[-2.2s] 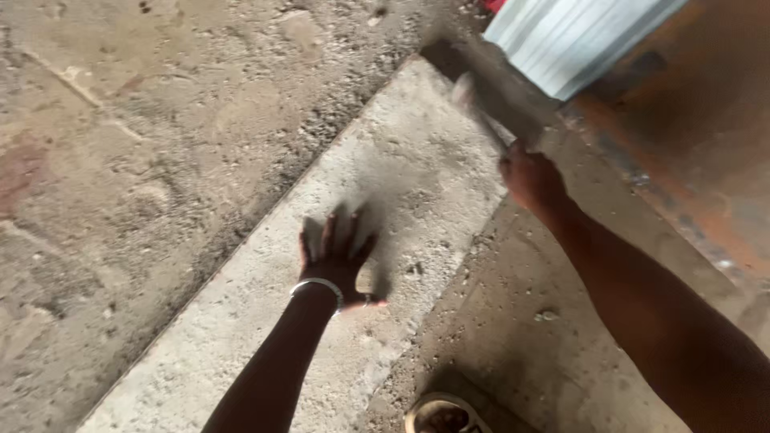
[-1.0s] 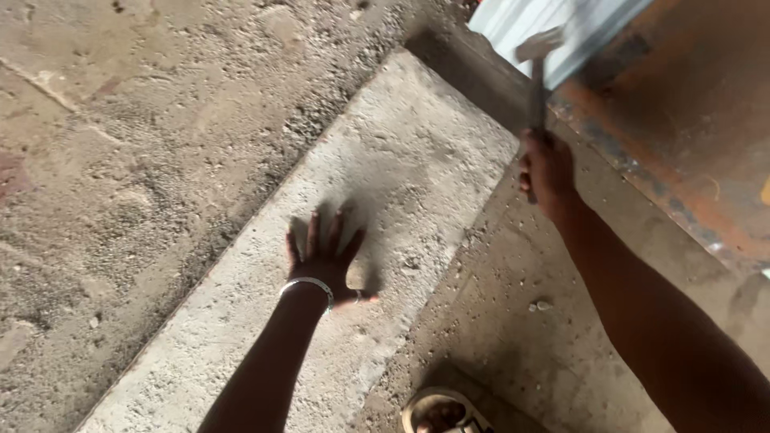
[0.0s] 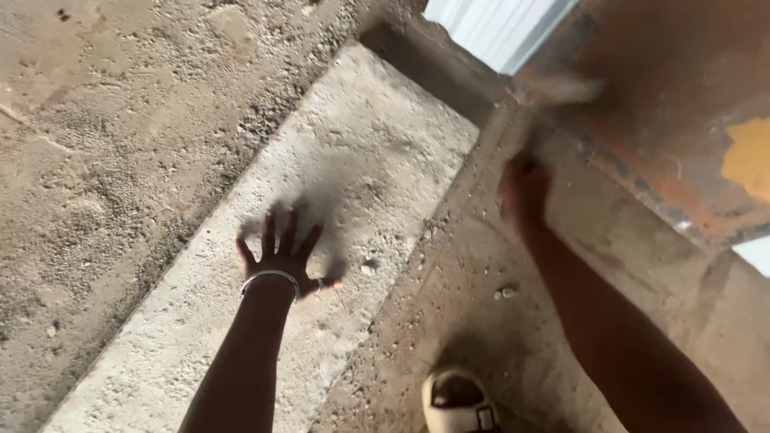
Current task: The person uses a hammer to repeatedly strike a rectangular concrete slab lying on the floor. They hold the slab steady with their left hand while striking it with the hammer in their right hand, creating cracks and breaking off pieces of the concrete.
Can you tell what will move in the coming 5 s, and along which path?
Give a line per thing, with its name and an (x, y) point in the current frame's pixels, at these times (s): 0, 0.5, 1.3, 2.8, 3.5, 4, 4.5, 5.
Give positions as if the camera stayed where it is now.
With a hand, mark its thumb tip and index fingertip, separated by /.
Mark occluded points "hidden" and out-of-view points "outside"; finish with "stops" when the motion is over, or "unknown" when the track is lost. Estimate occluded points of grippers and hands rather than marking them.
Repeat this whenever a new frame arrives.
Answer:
short-handled steel hammer: (541, 130) (488, 147) (482, 163) (496, 185) (428, 176) (436, 258) (385, 218) (390, 167)
long rectangular concrete slab: (265, 274) (265, 274) (265, 274) (265, 274) (265, 274) (199, 378) (154, 368) (135, 363)
left hand: (337, 285)/(319, 216) (361, 289)/(330, 224) (361, 304)/(364, 262) (359, 304)/(357, 264) (359, 301)/(348, 270) (358, 296)/(346, 264) (305, 262)/(292, 228) (290, 295)/(272, 254)
right hand: (500, 170)/(503, 181) (485, 163)/(492, 176) (483, 194)/(492, 205) (459, 229)/(469, 251) (421, 227)/(437, 236) (445, 288)/(465, 291) (397, 250)/(416, 254) (385, 214)/(407, 226)

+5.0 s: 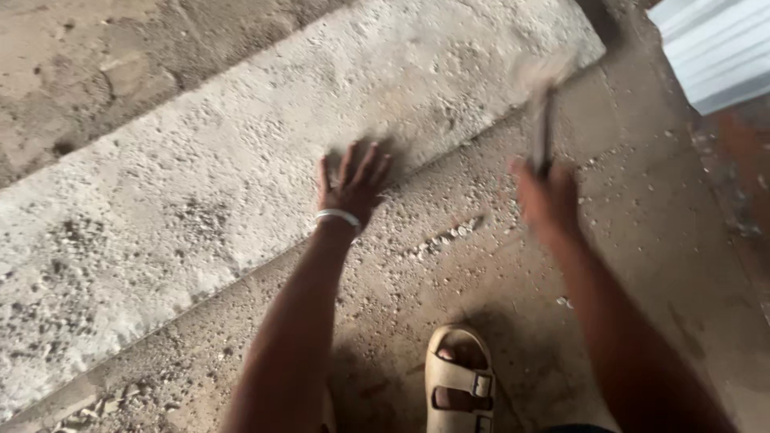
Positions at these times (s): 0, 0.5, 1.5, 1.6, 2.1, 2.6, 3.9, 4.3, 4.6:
short-handled steel hammer: (543, 123) (497, 154) (565, 75) (556, 97) (537, 76) (473, 159) (439, 156) (442, 162) (428, 150)
long rectangular concrete slab: (279, 156) (266, 161) (271, 165) (270, 164) (271, 158) (274, 153) (258, 153) (260, 150) (255, 146)
left hand: (384, 198)/(394, 156) (348, 199)/(374, 165) (355, 194)/(378, 160) (356, 196)/(378, 161) (360, 192)/(380, 158) (370, 199)/(381, 153) (353, 189)/(355, 151) (347, 188)/(349, 153) (347, 187)/(348, 154)
right hand: (512, 162)/(524, 181) (491, 188)/(496, 199) (511, 128)/(516, 139) (492, 149)/(498, 160) (503, 133)/(511, 148) (466, 190)/(478, 199) (437, 191)/(453, 205) (438, 185)/(447, 205) (424, 195)/(441, 206)

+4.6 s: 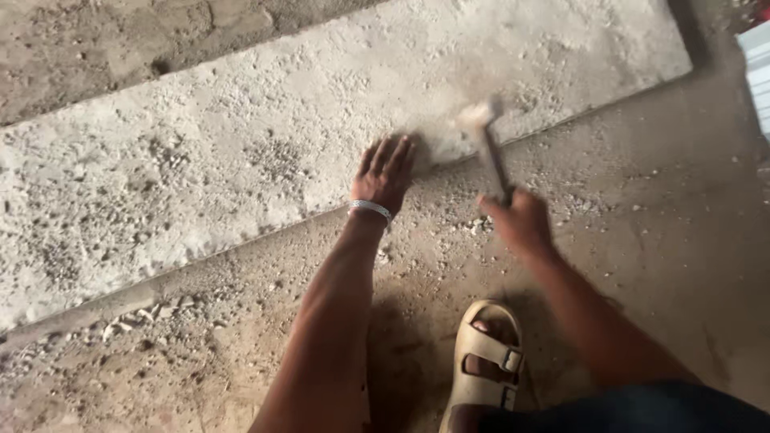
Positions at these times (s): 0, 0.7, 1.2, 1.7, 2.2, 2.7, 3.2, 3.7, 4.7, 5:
short-handled steel hammer: (491, 156) (496, 190) (475, 174) (494, 115) (431, 212) (421, 219) (447, 156) (405, 180) (532, 126) (473, 194)
long rectangular concrete slab: (322, 124) (312, 135) (305, 142) (308, 138) (307, 145) (290, 142) (286, 142) (297, 136) (316, 128) (315, 132)
left hand: (400, 178)/(409, 147) (373, 210)/(360, 161) (371, 211)/(350, 161) (372, 211)/(346, 162) (367, 213)/(343, 166) (344, 222)/(315, 169) (345, 226)/(301, 173) (346, 229)/(297, 173) (403, 214)/(375, 159) (403, 212)/(372, 159)
right hand: (478, 199)/(492, 213) (479, 232)/(496, 248) (456, 199)/(469, 218) (471, 172)/(475, 188) (440, 241)/(452, 250) (426, 241)/(445, 254) (419, 206)/(428, 212) (409, 218)/(425, 233) (482, 163)/(485, 189) (470, 231)/(480, 243)

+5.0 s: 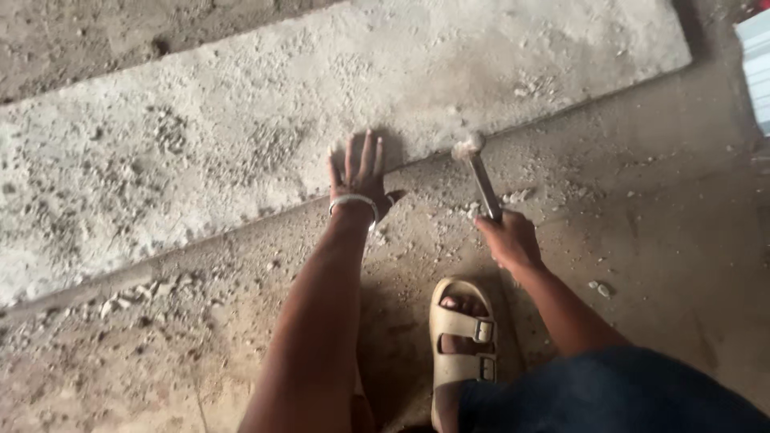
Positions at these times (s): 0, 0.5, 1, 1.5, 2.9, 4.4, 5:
short-handled steel hammer: (482, 180) (592, 131) (550, 158) (536, 166) (528, 166) (590, 121) (574, 151)
long rectangular concrete slab: (322, 106) (334, 101) (335, 96) (333, 100) (348, 95) (338, 92) (332, 91)
left hand: (408, 195)/(380, 138) (416, 200)/(401, 137) (412, 200)/(400, 135) (404, 198)/(401, 136) (410, 204)/(416, 137) stops
right hand: (476, 218)/(485, 232) (531, 161)/(535, 178) (535, 196)/(543, 213) (525, 199)/(532, 212) (526, 168)/(513, 192) (558, 159)/(560, 174) (556, 175)/(550, 192)

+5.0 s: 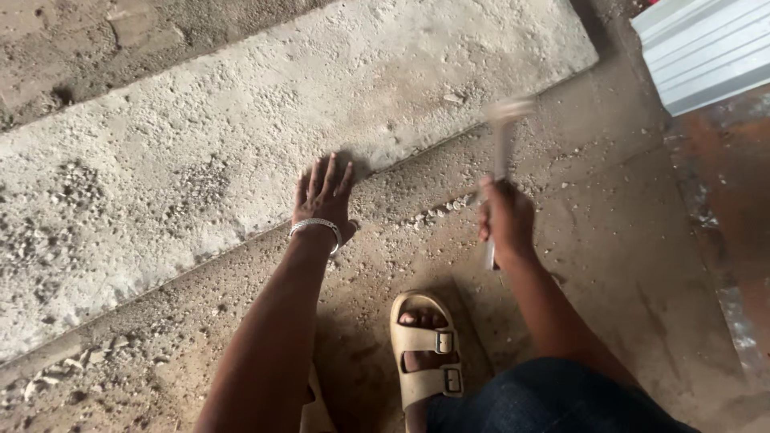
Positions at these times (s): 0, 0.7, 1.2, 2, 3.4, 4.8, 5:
short-handled steel hammer: (502, 156) (515, 137) (510, 135) (499, 142) (416, 217) (362, 179) (364, 133)
long rectangular concrete slab: (265, 132) (268, 132) (265, 137) (262, 141) (260, 153) (218, 140) (221, 148)
left hand: (360, 224)/(352, 161) (361, 227)/(355, 164) (359, 228)/(353, 165) (370, 227)/(349, 166) (333, 214)/(328, 174) (301, 226)/(265, 181) (288, 227)/(255, 188)
right hand: (490, 181)/(489, 198) (491, 174)/(498, 185) (493, 170)/(497, 181) (474, 170)/(475, 178) (415, 241)/(432, 255) (368, 206)/(388, 217) (364, 182)/(378, 195)

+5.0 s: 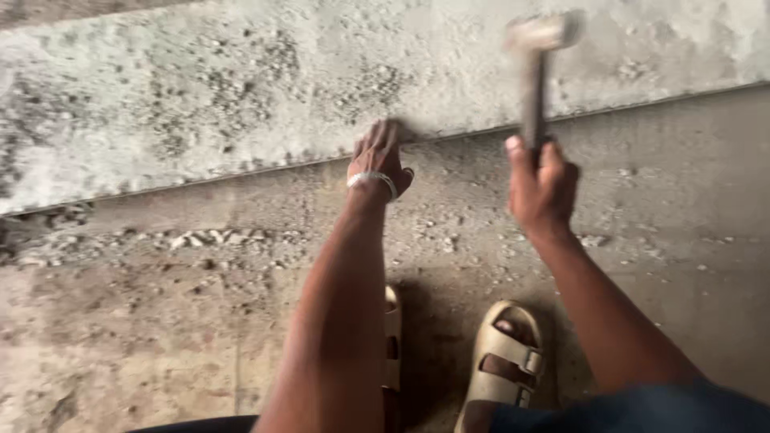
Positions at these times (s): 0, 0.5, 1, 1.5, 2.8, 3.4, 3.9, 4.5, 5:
short-handled steel hammer: (534, 91) (482, 137) (448, 167) (504, 111) (471, 114) (400, 92) (393, 139) (399, 167) (367, 171)
long rectangular concrete slab: (367, 66) (343, 71) (325, 75) (332, 73) (317, 76) (303, 75) (299, 84) (305, 83) (296, 80)
left hand: (397, 168)/(382, 117) (372, 178)/(373, 132) (310, 136)/(307, 78) (313, 192)/(299, 121) (305, 193)/(290, 129) (300, 190)/(285, 130) (294, 197)/(282, 135) (289, 197)/(280, 139) (254, 202)/(247, 141)
right hand: (512, 144)/(515, 165) (477, 165)/(492, 182) (450, 194)/(466, 209) (477, 151)/(474, 151) (443, 148)/(446, 124) (410, 160)/(423, 165) (415, 178)/(435, 181) (416, 192)/(438, 195) (386, 188)/(403, 184)

